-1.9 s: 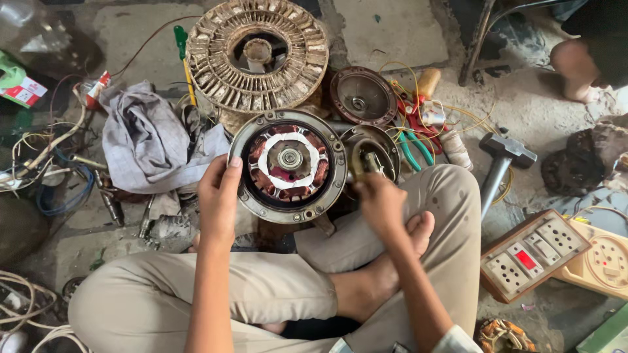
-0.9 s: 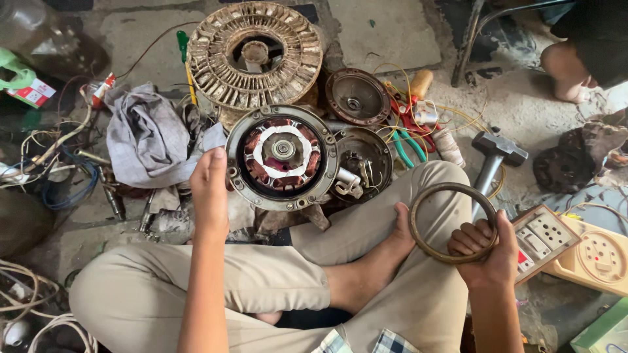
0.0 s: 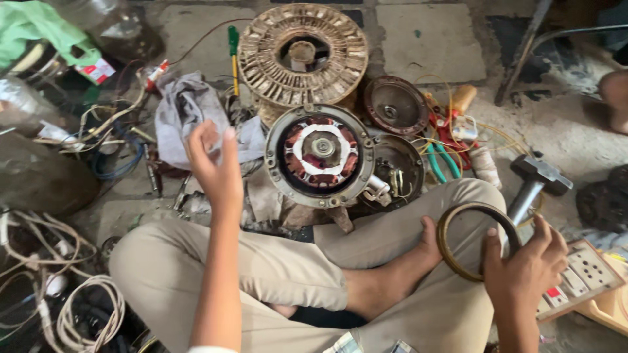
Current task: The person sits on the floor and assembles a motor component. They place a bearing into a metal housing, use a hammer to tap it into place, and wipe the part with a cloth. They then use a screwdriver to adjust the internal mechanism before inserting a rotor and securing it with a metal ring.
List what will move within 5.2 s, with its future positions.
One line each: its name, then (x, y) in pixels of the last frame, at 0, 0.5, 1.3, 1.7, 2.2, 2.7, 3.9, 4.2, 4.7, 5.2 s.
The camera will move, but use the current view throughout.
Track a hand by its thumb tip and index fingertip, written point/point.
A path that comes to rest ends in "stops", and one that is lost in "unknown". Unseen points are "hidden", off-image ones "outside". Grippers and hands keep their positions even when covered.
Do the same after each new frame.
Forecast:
brass-colored metal ring: (478, 242) (476, 241) (501, 245) (471, 236) (462, 227) (453, 219) hidden hidden hidden (467, 234)
light lavender-grey cloth: (194, 118) (194, 126) (325, 326) (531, 255) (436, 258) (426, 264) (469, 241) (479, 235) (435, 229) (461, 226)
left hand: (227, 136)/(211, 124) (174, 142)/(167, 142) (307, 289)/(319, 282) (467, 209)/(464, 189) (507, 238)/(524, 231) (459, 202)/(474, 201) (506, 237)/(514, 208) (460, 217)/(484, 197) (516, 241)/(524, 218) (484, 211)/(497, 198)
right hand: (489, 235)/(542, 221) (504, 236)/(513, 232) (412, 285)/(397, 261) (568, 269)/(585, 225) (461, 247)/(461, 230) (467, 264)/(473, 241) (452, 238)/(446, 216) (491, 233)/(468, 212) (467, 257)/(461, 237) (481, 222)/(473, 211)

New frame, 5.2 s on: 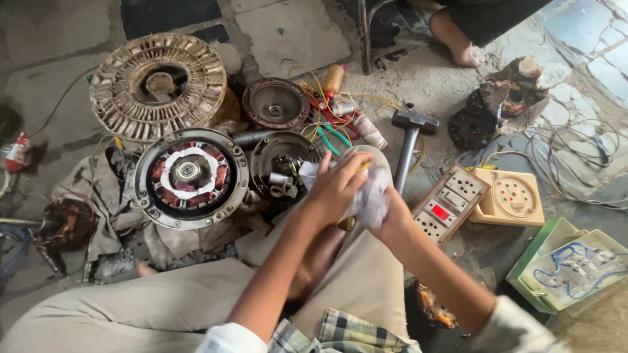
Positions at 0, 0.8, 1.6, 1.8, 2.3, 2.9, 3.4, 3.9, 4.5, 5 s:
round motor housing with copper windings: (191, 178) (191, 178) (191, 178) (191, 178) (191, 178) (191, 178) (191, 178) (191, 178) (178, 170) (178, 169)
brass-colored metal ring: (355, 199) (344, 195) (351, 201) (330, 204) (329, 198) (244, 243) (153, 177) (169, 170) stops
light lavender-grey cloth: (363, 194) (371, 160) (367, 192) (517, 104) (417, 169) (415, 153) stops
left hand: (360, 174)/(369, 160) (345, 152)/(348, 148) (337, 175)/(345, 163) (307, 183)/(316, 173) (307, 180)/(307, 166) (177, 246)/(189, 206) (167, 237)/(88, 146) (178, 222)/(113, 149) (180, 218)/(118, 150) (175, 217)/(127, 152)
right hand: (373, 185)/(365, 178) (355, 202)/(352, 195) (414, 159)/(396, 146) (539, 130)/(519, 100) (428, 171)/(441, 167) (288, 296)/(263, 198) (211, 221)/(175, 122) (215, 206)/(183, 127) (222, 204)/(181, 122) (221, 201)/(184, 125)

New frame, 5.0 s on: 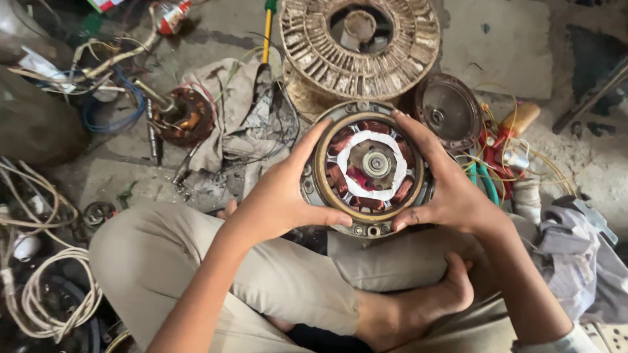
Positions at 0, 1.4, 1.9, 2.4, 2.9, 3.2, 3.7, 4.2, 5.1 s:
round motor housing with copper windings: (369, 168) (377, 175) (379, 179) (380, 181) (370, 174) (371, 174) (368, 171) (363, 168) (391, 197)
brass-colored metal ring: (369, 167) (372, 170) (379, 175) (378, 178) (372, 173) (376, 173) (374, 171) (370, 167) (414, 199)
left hand: (346, 226)/(328, 117) (354, 229)/(325, 124) (359, 235)/(330, 131) (358, 235)/(332, 128) (351, 231)/(330, 126) (352, 230)/(333, 126) (354, 227)/(334, 125) (346, 224)/(325, 120) (391, 195)/(385, 174)
right hand: (393, 230)/(401, 118) (409, 218)/(407, 124) (409, 222)/(412, 127) (409, 230)/(412, 130) (401, 228)/(409, 126) (403, 226)/(410, 126) (403, 225)/(410, 124) (394, 221)/(438, 119) (462, 239)/(412, 165)

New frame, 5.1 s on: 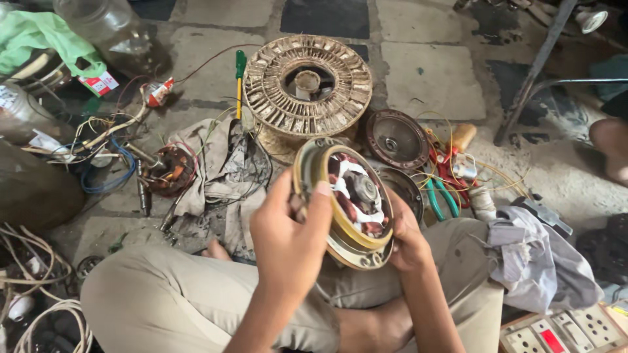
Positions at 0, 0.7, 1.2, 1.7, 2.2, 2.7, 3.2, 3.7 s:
round motor housing with copper windings: (345, 203) (358, 220) (357, 226) (354, 225) (354, 226) (354, 221) (341, 208) (336, 209)
brass-colored metal ring: (355, 198) (367, 214) (365, 220) (362, 219) (362, 222) (363, 216) (346, 206) (344, 209)
left hand: (322, 189)/(321, 177) (373, 217)/(336, 180) (361, 222)/(321, 192) (358, 220)/(323, 192) (356, 220)/(322, 194) (349, 216)/(323, 188) (300, 200)/(292, 181) (318, 209)/(299, 186)
right hand: (399, 225)/(365, 179) (402, 230)/(365, 200) (402, 232)/(358, 203) (397, 230)/(358, 206) (393, 231)/(356, 202) (395, 232)/(360, 195) (385, 233)/(375, 180) (379, 234)/(368, 182)

